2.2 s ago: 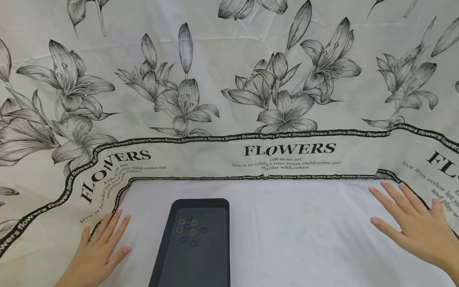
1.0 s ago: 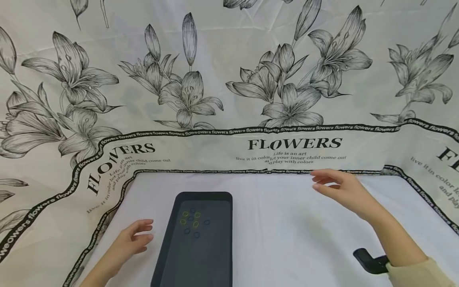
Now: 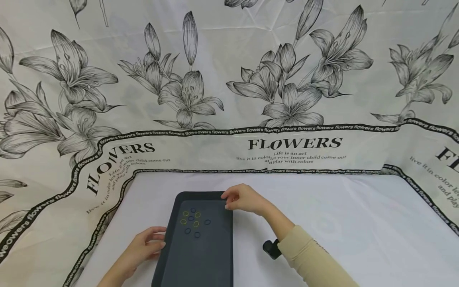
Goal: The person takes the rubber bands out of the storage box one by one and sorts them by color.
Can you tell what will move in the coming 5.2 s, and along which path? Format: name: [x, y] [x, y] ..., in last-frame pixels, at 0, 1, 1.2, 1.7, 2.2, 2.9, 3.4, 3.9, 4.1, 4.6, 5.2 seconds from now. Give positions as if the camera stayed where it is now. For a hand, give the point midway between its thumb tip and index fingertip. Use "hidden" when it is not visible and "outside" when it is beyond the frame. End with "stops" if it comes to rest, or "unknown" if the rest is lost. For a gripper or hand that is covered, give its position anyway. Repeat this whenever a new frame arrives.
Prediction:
blue rubber band: [207, 222] [207, 222] [207, 222] [207, 222] [206, 223] [204, 221] [205, 215] [210, 208] [214, 206] [229, 202] [243, 202]
right hand: [231, 202] [214, 214] [216, 217] [215, 223] [216, 223] [213, 219] [213, 211] [218, 204] [222, 202] [237, 199] [251, 198]

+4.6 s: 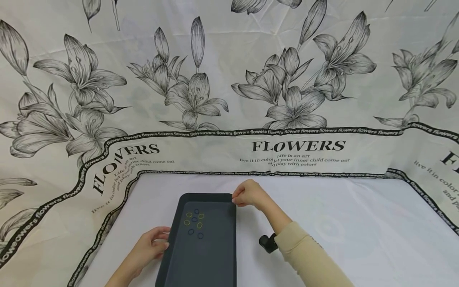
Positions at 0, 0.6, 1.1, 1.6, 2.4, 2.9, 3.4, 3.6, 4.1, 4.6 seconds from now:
blue rubber band: [232, 203] [247, 204] [249, 207] stops
right hand: [241, 200] [254, 200] [257, 206] [258, 208] [256, 200] [241, 197] [221, 202] [216, 205] [209, 213] [206, 218]

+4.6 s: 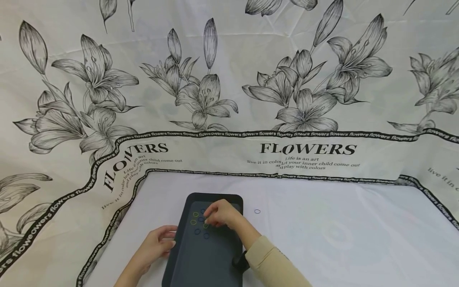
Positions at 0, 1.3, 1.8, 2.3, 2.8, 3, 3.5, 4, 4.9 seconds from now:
blue rubber band: [206, 236] [206, 236] [206, 236] [206, 236] [206, 233] [207, 229] [214, 219] [224, 210] [252, 203]
right hand: [213, 219] [215, 233] [215, 235] [216, 237] [216, 232] [216, 225] [223, 214] [232, 208] [260, 200]

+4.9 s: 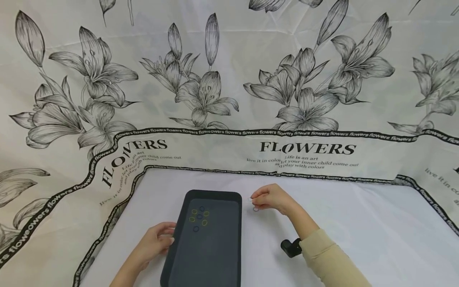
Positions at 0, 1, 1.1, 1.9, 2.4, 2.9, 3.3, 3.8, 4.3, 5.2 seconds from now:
blue rubber band: [252, 201] [264, 208] stops
right hand: [259, 199] [272, 207] [272, 207] [272, 208] [272, 209] [271, 204] [262, 198] [249, 195] [234, 196] [214, 207]

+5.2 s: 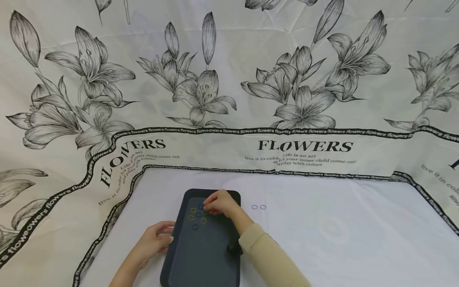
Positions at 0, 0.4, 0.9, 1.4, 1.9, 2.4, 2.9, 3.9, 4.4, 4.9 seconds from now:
yellow rubber band: [205, 212] [205, 212] [205, 212] [205, 213] [205, 212] [207, 207] [209, 205] [228, 204] [239, 205] [251, 211]
right hand: [212, 206] [214, 209] [212, 210] [213, 213] [214, 211] [216, 206] [218, 202] [236, 203] [246, 203] [257, 209]

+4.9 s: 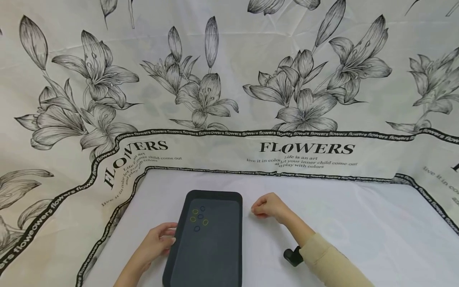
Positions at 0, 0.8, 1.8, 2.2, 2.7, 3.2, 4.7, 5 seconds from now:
right hand: [259, 210] [263, 217] [252, 202] [233, 204] [219, 207] [213, 208] [214, 211] [216, 208]

